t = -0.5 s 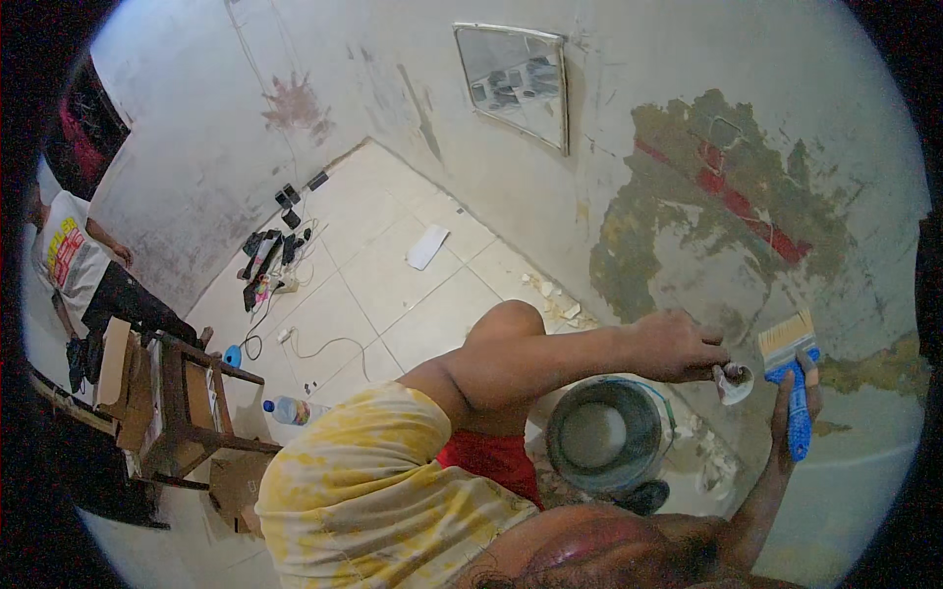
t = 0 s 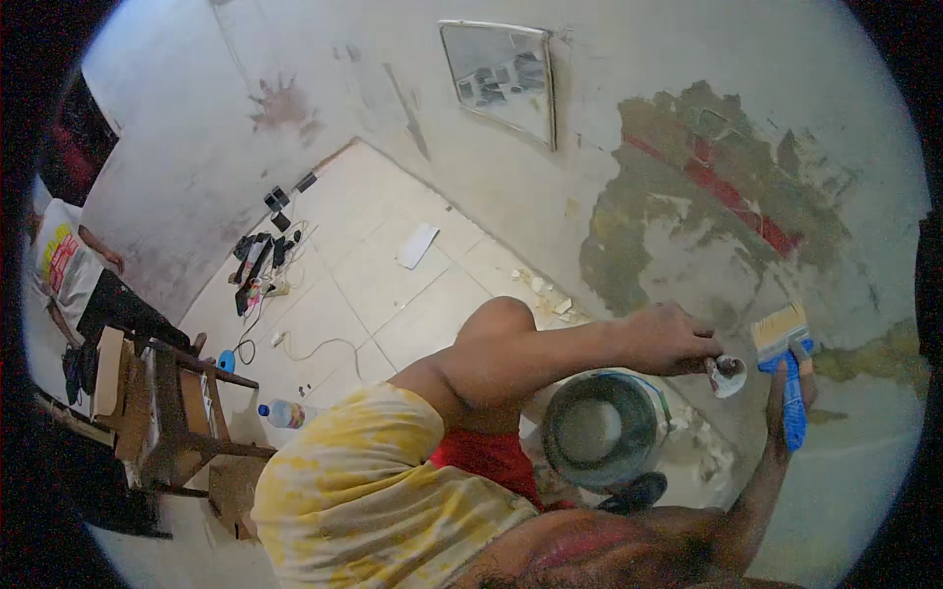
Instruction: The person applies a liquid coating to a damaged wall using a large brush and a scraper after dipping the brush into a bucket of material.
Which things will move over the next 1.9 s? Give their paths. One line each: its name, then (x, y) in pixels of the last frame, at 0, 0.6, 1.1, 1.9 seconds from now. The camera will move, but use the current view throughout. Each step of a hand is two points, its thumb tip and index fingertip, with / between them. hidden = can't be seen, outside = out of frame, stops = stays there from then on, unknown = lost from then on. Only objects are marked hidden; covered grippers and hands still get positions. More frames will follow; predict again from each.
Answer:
blue-handled paintbrush: (788, 364) (786, 364) (813, 374) (809, 355)
right hand: (786, 364)/(795, 346) (786, 367)/(795, 352) (814, 376)/(824, 359) (797, 357)/(815, 344)

